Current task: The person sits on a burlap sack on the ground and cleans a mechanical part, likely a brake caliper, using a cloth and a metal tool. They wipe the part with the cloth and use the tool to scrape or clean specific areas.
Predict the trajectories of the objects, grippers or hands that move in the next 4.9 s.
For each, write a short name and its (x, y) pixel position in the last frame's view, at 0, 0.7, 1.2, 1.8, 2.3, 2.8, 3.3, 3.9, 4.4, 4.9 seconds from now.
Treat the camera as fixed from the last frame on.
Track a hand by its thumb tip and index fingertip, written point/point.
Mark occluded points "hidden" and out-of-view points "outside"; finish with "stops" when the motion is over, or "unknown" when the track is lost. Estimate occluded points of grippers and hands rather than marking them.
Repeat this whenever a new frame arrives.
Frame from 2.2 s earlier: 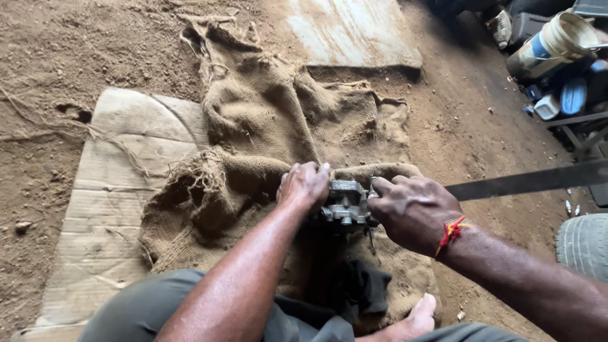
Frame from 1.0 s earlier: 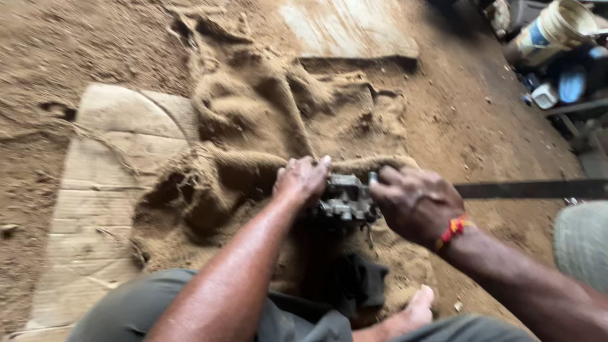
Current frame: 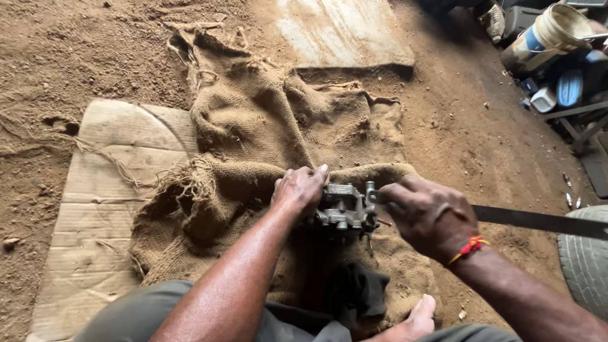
long dark hacksaw blade: (494, 216) (470, 201) (460, 216) (475, 256) (459, 264) (440, 260) stops
small screwdriver-like scraper: (370, 244) (370, 244) (370, 244) (370, 244) (370, 244) (370, 244) (376, 239) (414, 211) (375, 205) (375, 191)
left hand: (322, 165)/(313, 177) (323, 162)/(315, 173) (323, 162)/(315, 177) (323, 160)/(311, 179) (316, 176)/(319, 166) (301, 181)/(311, 173) (306, 177)/(312, 169) (307, 177)/(313, 169) (316, 174)/(316, 169) (317, 167)/(318, 160)
right hand: (385, 202)/(387, 192) (375, 213)/(373, 211) (372, 224)/(364, 215) (428, 166)/(431, 145) (430, 194)/(432, 190) (372, 232)/(378, 234) (373, 245)/(376, 242) (406, 214)/(402, 208) (363, 200)/(366, 202) (362, 197)/(362, 202)

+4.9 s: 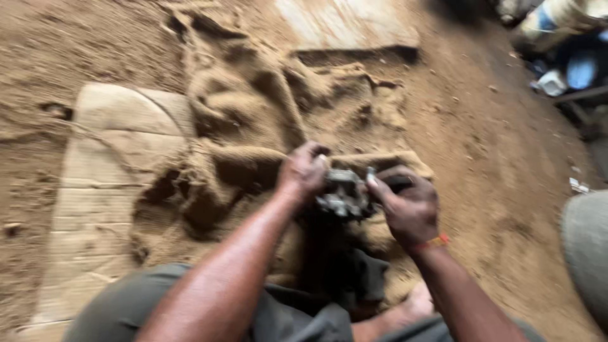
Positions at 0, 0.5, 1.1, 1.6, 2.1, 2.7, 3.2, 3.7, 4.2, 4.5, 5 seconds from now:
metal brake caliper: (342, 194) (348, 199) (343, 198) (343, 194) (353, 199) (347, 198) (339, 199) (345, 200) (338, 199) (337, 202) (342, 204)
small screwdriver-like scraper: (389, 184) (396, 198) (389, 204) (397, 202) (410, 206) (400, 194) (377, 202) (386, 195) (366, 187) (368, 194) (379, 185)
left hand: (328, 159)/(329, 151) (326, 155)/(328, 156) (324, 157)/(328, 153) (322, 156)/(325, 156) (327, 155)/(328, 156) (325, 151)/(327, 154) (322, 151)/(327, 155) (322, 148)/(329, 159) (323, 153)/(330, 159) (322, 150)/(329, 152) (326, 154)/(333, 155)
right hand: (373, 190)/(373, 195) (384, 191)/(383, 193) (375, 203)/(376, 206) (376, 202)/(377, 202) (383, 196)/(381, 198) (392, 189)/(392, 188) (358, 202)/(358, 199) (363, 196)/(362, 191) (346, 194)/(348, 190) (344, 198)/(343, 193) (357, 185)/(353, 182)

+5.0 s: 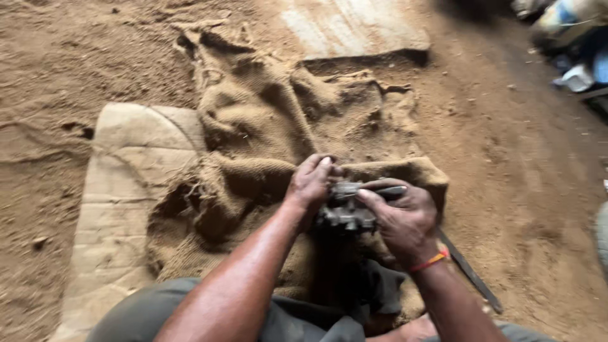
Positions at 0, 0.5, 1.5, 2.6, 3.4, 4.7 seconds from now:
metal brake caliper: (346, 208) (339, 202) (342, 205) (341, 204) (330, 203) (339, 205)
small screwdriver-like scraper: (375, 192) (366, 195) (358, 202) (358, 195) (342, 195) (367, 200)
right hand: (358, 190)/(354, 187) (347, 196)/(358, 187) (361, 201)/(366, 200) (355, 201)/(341, 176) (334, 203)/(340, 190) (367, 198)/(364, 201)

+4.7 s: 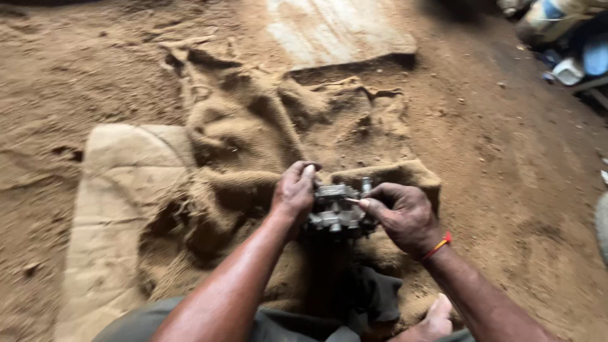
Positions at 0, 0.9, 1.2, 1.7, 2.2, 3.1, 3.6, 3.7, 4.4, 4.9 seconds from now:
metal brake caliper: (336, 208) (349, 209) (353, 207) (348, 209) (347, 211) (347, 200) (346, 200) (349, 205) (351, 200) (349, 199)
small screwdriver-like scraper: (362, 201) (373, 205) (369, 204) (374, 207) (368, 211) (371, 197) (373, 201) (378, 213) (371, 208) (368, 197)
left hand: (314, 163)/(321, 164) (346, 243)/(339, 181) (352, 240)/(344, 179) (355, 233)/(339, 186) (352, 235)/(338, 185) (358, 225)/(338, 180) (360, 226)/(341, 183) (355, 224)/(338, 171) (350, 214)/(342, 176) (357, 219)/(341, 180)
right hand: (362, 200)/(360, 202) (372, 208)/(375, 206) (364, 206)/(366, 203) (371, 209)/(379, 209) (368, 215)/(379, 212) (367, 194)/(376, 195) (372, 205)/(378, 201) (370, 210)/(370, 199) (367, 202)/(371, 194) (366, 203)/(371, 190)

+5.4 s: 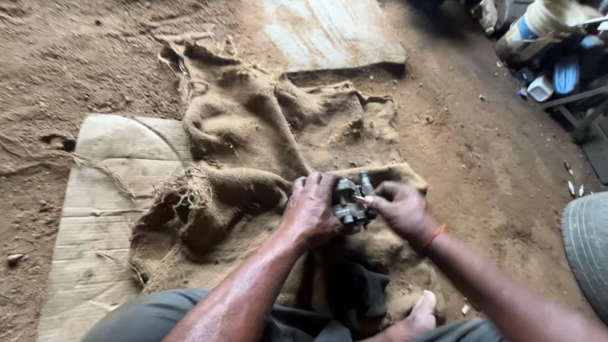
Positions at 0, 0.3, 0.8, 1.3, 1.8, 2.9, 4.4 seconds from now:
left hand: (358, 229)/(339, 182) (352, 227)/(341, 186) (357, 231)/(337, 182) (359, 223)/(340, 179) (351, 225)/(341, 182) (346, 216)/(340, 180) (349, 231)/(339, 185)
right hand: (365, 196)/(368, 201) (368, 207)/(363, 201) (362, 199)/(364, 200) (366, 201)/(365, 202) (362, 203)/(364, 203) (360, 204)/(365, 204) (381, 208)/(380, 212)

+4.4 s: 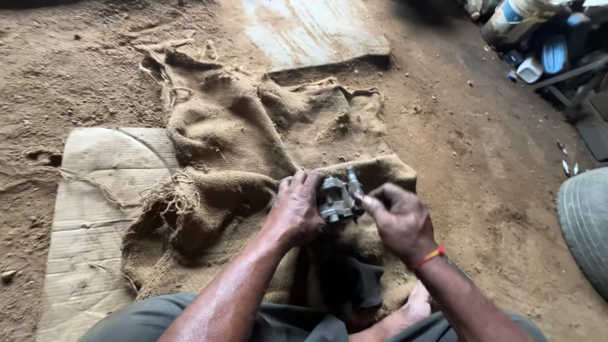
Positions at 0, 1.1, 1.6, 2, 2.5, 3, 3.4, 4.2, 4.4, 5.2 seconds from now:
small screwdriver-like scraper: (364, 199) (364, 216) (359, 201) (357, 206) (354, 214) (350, 211) (359, 213) (376, 217) (371, 213) (351, 209)
right hand: (369, 197)/(369, 202) (358, 209)/(365, 207) (360, 201)/(367, 188) (362, 196)/(357, 192) (349, 216)/(350, 203) (356, 216)/(359, 216) (361, 209)/(357, 203) (384, 216)/(374, 222) (375, 210)/(372, 209) (357, 211)/(360, 204)

